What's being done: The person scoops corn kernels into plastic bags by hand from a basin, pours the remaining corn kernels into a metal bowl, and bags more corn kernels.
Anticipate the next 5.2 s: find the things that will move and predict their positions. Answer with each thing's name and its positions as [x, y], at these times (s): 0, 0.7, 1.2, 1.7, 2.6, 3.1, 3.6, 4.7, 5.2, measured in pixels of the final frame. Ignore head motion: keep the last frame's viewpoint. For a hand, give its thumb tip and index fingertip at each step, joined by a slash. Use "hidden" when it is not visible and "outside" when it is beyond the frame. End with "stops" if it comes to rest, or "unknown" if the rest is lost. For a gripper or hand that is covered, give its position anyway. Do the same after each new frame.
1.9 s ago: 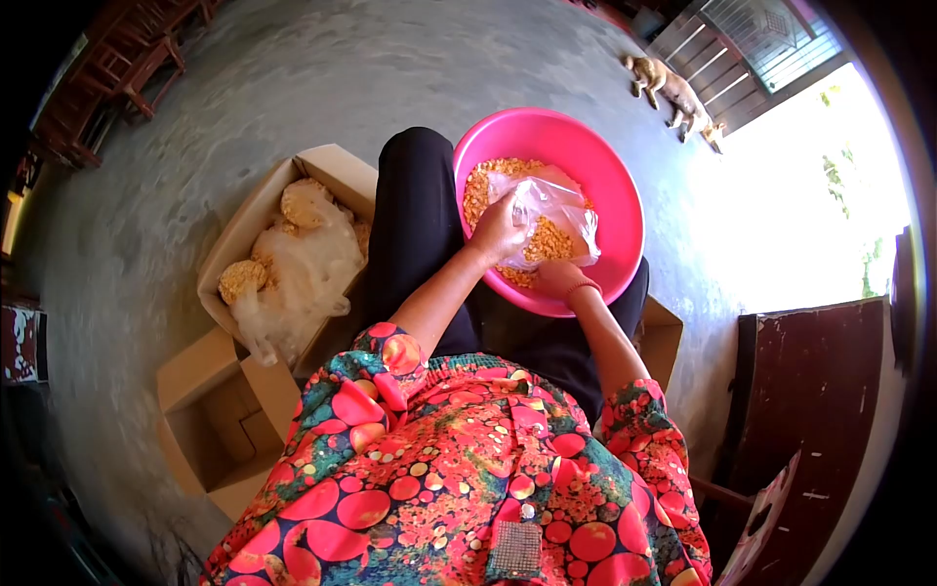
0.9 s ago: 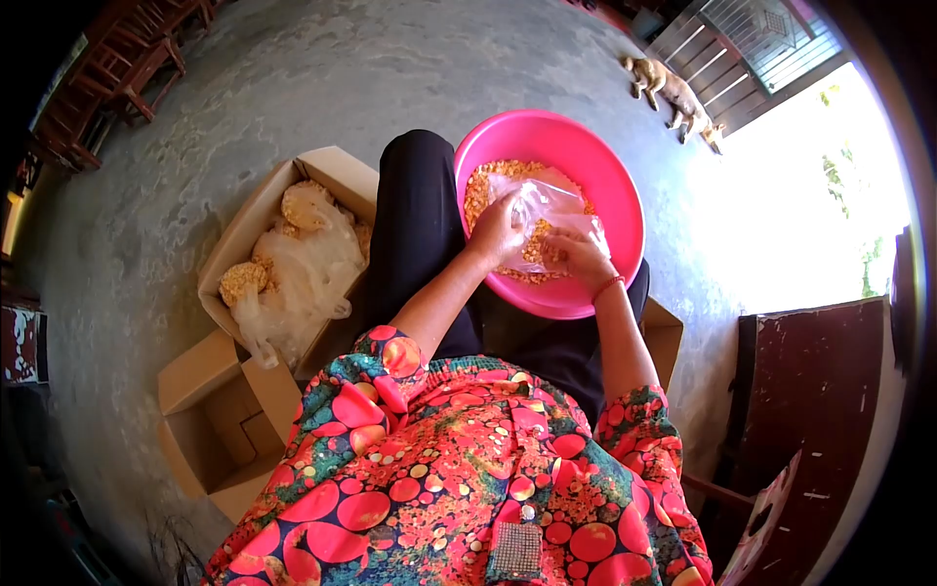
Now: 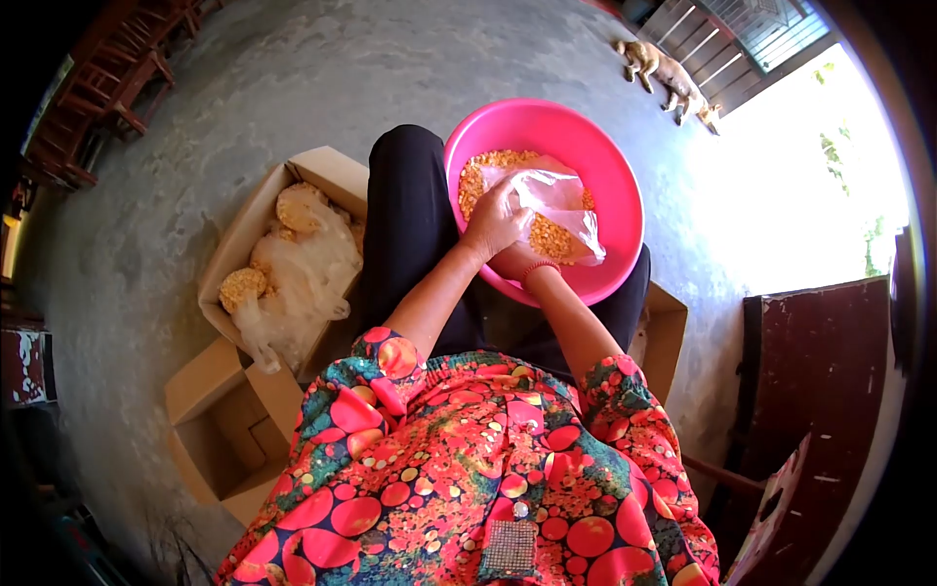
clear plastic bag of corn kernels: [549, 212] [538, 213] [548, 219] [587, 184] [569, 177] [574, 180] [571, 180] [574, 177] [563, 176]
left hand: [527, 208]/[525, 177] [521, 224]/[520, 194] [511, 237]/[524, 194] [543, 132]/[561, 115] [498, 153]/[495, 141] [536, 148]/[539, 159] [544, 173]/[540, 147] [514, 148]/[521, 176] [511, 160]/[518, 181]
right hand: [480, 244]/[476, 223] [548, 238]/[546, 243] [576, 248]/[583, 235] [658, 170]/[641, 161] [634, 198]/[632, 176] [516, 268]/[502, 266] [467, 202]/[463, 189] [558, 215]/[542, 224] [546, 176]/[545, 167]

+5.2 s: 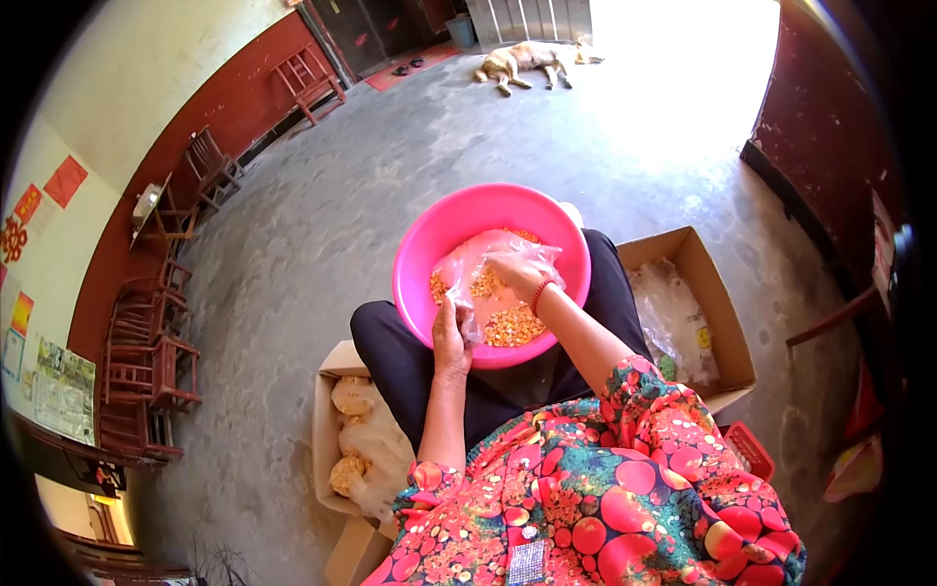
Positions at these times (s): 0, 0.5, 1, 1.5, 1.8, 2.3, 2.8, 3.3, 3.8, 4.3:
left hand: [446, 299]/[461, 307] [440, 296]/[459, 307] [430, 292]/[448, 295] [482, 298]/[482, 294] [481, 299]/[480, 291] [479, 302]/[477, 294] [476, 298]/[478, 293] [460, 291]/[472, 298] stops
right hand: [485, 276]/[481, 269] [534, 275]/[527, 270] [499, 285]/[493, 289] [528, 292]/[530, 307] [527, 317]/[529, 307] [511, 338]/[511, 334] [509, 274]/[509, 281] [510, 332]/[506, 338] [475, 340]/[470, 329] [512, 335]/[515, 333]

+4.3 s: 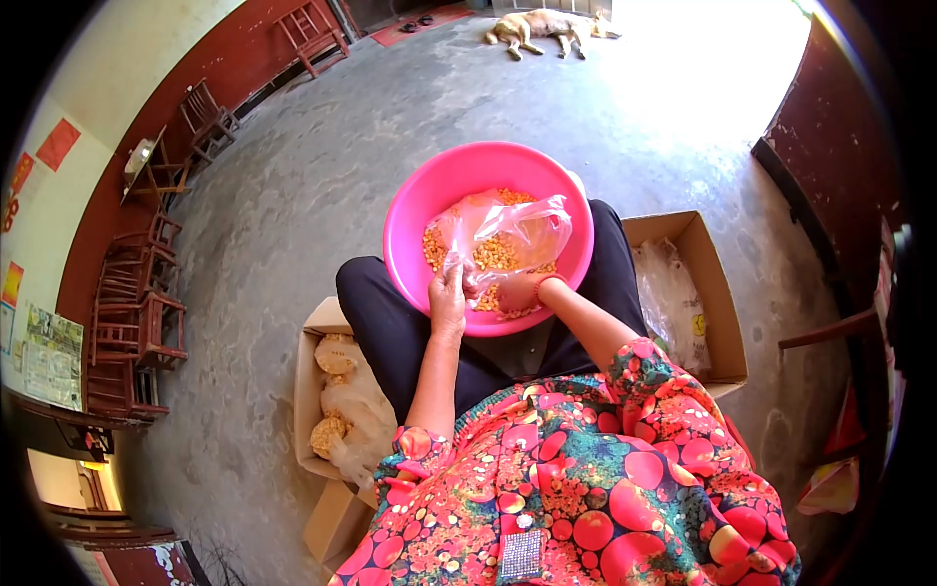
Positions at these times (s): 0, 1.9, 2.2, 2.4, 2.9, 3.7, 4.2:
right hand: [507, 309]/[510, 307] [487, 304]/[493, 298] [506, 289]/[506, 296] [504, 262]/[504, 270] [493, 257]/[489, 268] [477, 317]/[480, 311] [506, 304]/[508, 301]

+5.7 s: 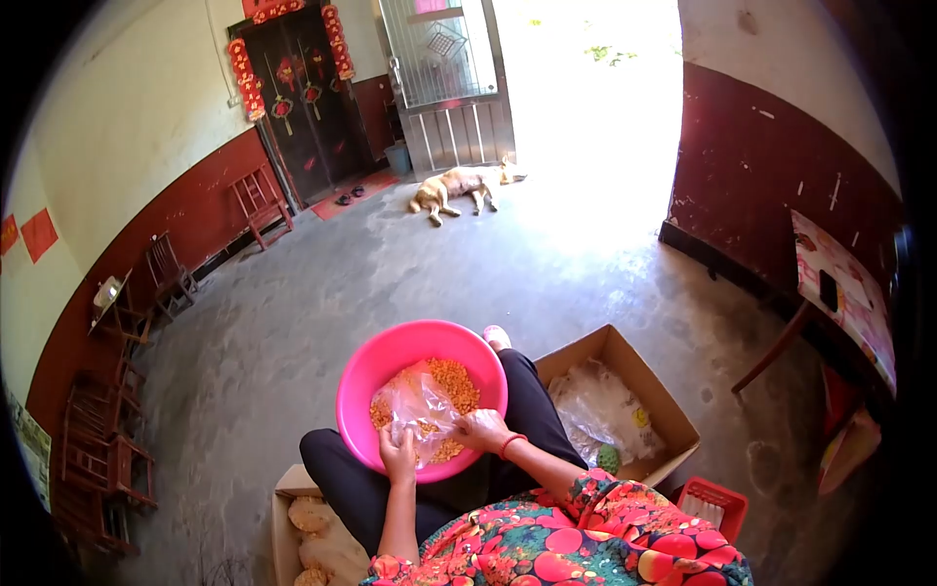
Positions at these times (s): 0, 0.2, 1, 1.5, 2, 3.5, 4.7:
clear plastic bag of corn kernels: [416, 409] [414, 406] [419, 404] [406, 414] [421, 447] [425, 458] [431, 458]
left hand: [408, 430]/[400, 424] [414, 431]/[401, 418] [429, 450]/[411, 427] [431, 452]/[386, 427] [416, 435]/[428, 437] [449, 442]/[451, 434] [464, 489]/[464, 464]
right hand: [451, 432]/[466, 432] [443, 445]/[438, 436] [447, 427]/[437, 425] [424, 451]/[412, 436] [403, 515]/[384, 499] [433, 465]/[419, 437] [444, 484]/[426, 469]

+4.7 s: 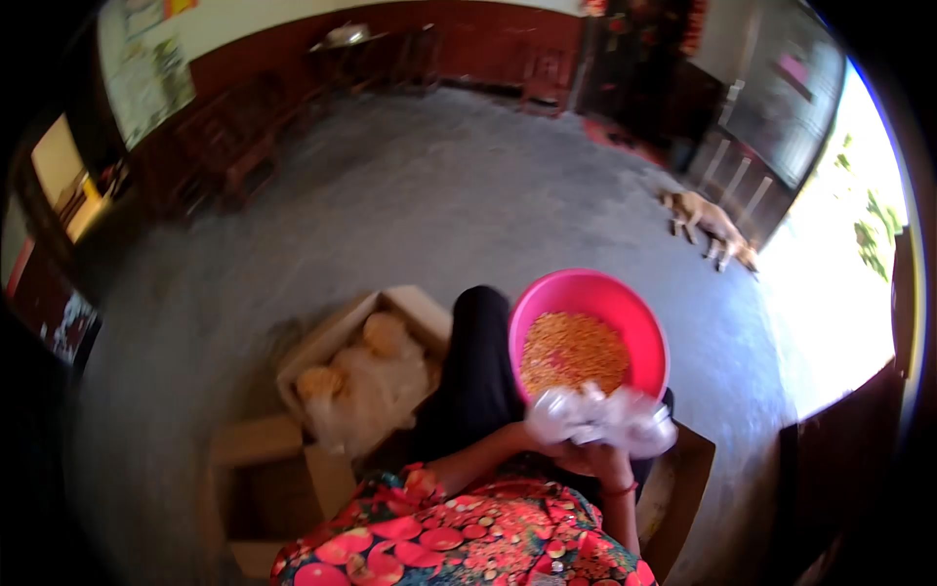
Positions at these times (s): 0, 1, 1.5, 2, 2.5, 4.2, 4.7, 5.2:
clear plastic bag of corn kernels: [593, 420] [415, 349] [393, 341] stops
left hand: [579, 464]/[593, 444] [412, 302]/[419, 324] [420, 360]/[416, 356] [422, 356]/[429, 347] [431, 386]/[436, 378] [403, 404]/[403, 384] [392, 407]/[391, 401] [547, 341]/[558, 335]
right hand: [568, 445]/[575, 423] [638, 416]/[637, 412] [619, 430]/[617, 427] [616, 433]/[614, 429] stops

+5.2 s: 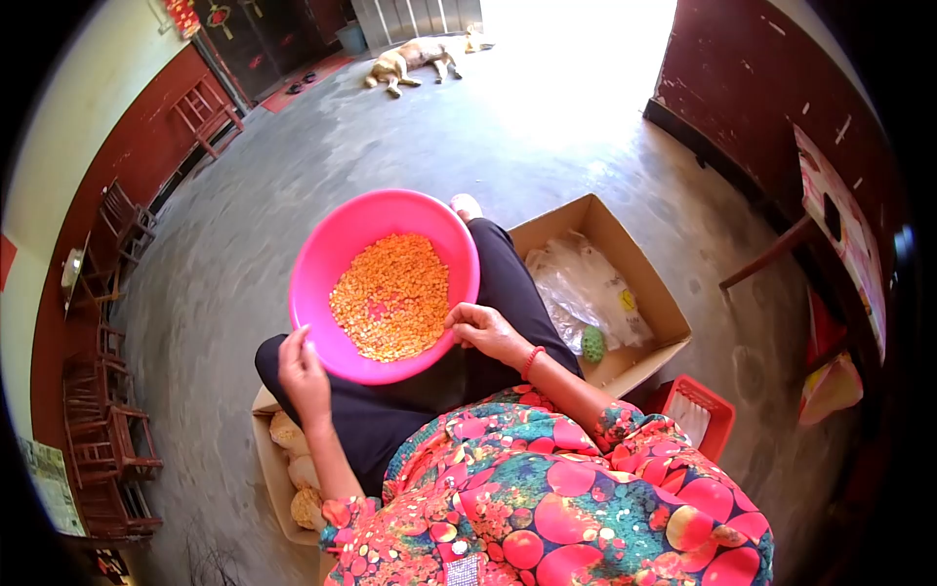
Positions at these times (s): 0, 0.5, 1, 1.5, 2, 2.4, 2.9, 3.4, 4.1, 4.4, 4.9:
clear plastic bag with yellow label: [600, 292] [600, 292] [600, 292] [600, 292] [609, 290] [607, 262] [597, 278] [580, 303] [583, 299] [583, 283] [473, 233]
left hand: [306, 344]/[307, 329] [431, 340]/[432, 339] [433, 338]/[435, 340] [429, 340]/[431, 344] [429, 338]/[429, 344] [427, 341]/[429, 341] [424, 344]/[426, 343] [426, 342]/[428, 343] [425, 343]/[426, 343] [423, 344]/[424, 344] [410, 336]/[407, 324]
right hand: [455, 327]/[450, 327] [554, 276]/[549, 275] [611, 356]/[609, 355] [616, 345]/[618, 341] [615, 333]/[615, 331] [614, 293]/[607, 278] [617, 311]/[614, 307] [595, 345]/[614, 336] [614, 325]/[610, 329] [622, 299]/[621, 292] [520, 250]/[511, 241]

